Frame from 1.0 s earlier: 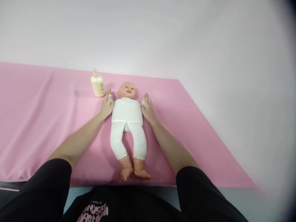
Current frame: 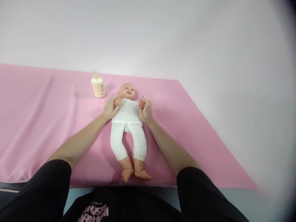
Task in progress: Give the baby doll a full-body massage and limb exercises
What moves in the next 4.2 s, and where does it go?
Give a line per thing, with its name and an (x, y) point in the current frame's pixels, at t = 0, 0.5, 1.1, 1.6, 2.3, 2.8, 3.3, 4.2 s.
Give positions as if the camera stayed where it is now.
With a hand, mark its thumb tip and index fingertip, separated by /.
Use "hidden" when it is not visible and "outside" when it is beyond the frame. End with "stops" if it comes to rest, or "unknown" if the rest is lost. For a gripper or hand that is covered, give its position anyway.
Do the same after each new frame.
left hand: (121, 106)/(118, 98) (115, 101)/(111, 91) (117, 102)/(108, 90) (121, 110)/(121, 107) (114, 101)/(111, 93) (114, 101)/(111, 93) (122, 111)/(121, 109) (115, 100)/(112, 95)
right hand: (138, 107)/(143, 95) (142, 103)/(144, 94) (141, 104)/(152, 93) (135, 109)/(136, 102) (141, 103)/(144, 93) (141, 103)/(144, 97) (135, 113)/(135, 109) (143, 102)/(142, 98)

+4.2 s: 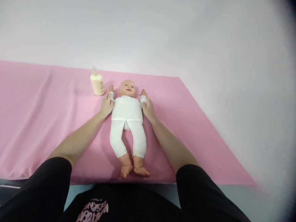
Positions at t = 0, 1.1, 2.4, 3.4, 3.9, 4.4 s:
left hand: (114, 98)/(112, 92) (123, 108)/(122, 99) (116, 99)/(108, 88) (116, 99)/(110, 87) (114, 100)/(112, 96) (114, 100)/(109, 89)
right hand: (143, 100)/(142, 96) (136, 107)/(139, 95) (140, 101)/(147, 92) (142, 101)/(145, 90) (143, 100)/(143, 98) (142, 101)/(148, 92)

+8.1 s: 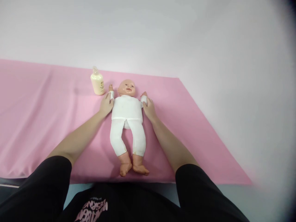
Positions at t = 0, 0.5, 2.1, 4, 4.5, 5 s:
right hand: (143, 101)/(143, 98) (142, 102)/(151, 92) (144, 100)/(145, 96) unknown

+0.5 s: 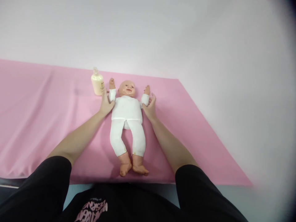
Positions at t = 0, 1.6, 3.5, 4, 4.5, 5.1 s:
right hand: (142, 102)/(151, 93) (144, 101)/(145, 97) unknown

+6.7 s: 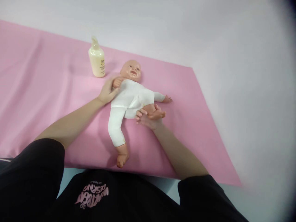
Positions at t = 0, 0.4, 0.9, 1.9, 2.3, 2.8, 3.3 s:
left hand: (119, 90)/(121, 79) (92, 72)/(104, 74) (124, 97)/(125, 85) (108, 75)/(102, 69) (124, 95)/(125, 90) (107, 74)/(103, 70) (119, 87)/(115, 76)
right hand: (156, 105)/(148, 114) (150, 146)/(136, 148) (155, 106)/(145, 110) (161, 129)/(146, 133) (150, 104)/(143, 109) (153, 136)/(137, 138) (156, 109)/(145, 114)

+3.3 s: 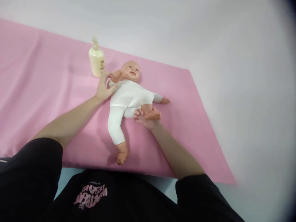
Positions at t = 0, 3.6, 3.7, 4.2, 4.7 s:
left hand: (118, 87)/(114, 76) (104, 72)/(101, 67) (115, 80)/(113, 71) (120, 87)/(121, 77) (105, 73)/(101, 65)
right hand: (154, 109)/(143, 114) (160, 118)/(146, 125) (158, 106)/(148, 115) (153, 107)/(142, 116) (151, 133)/(138, 134)

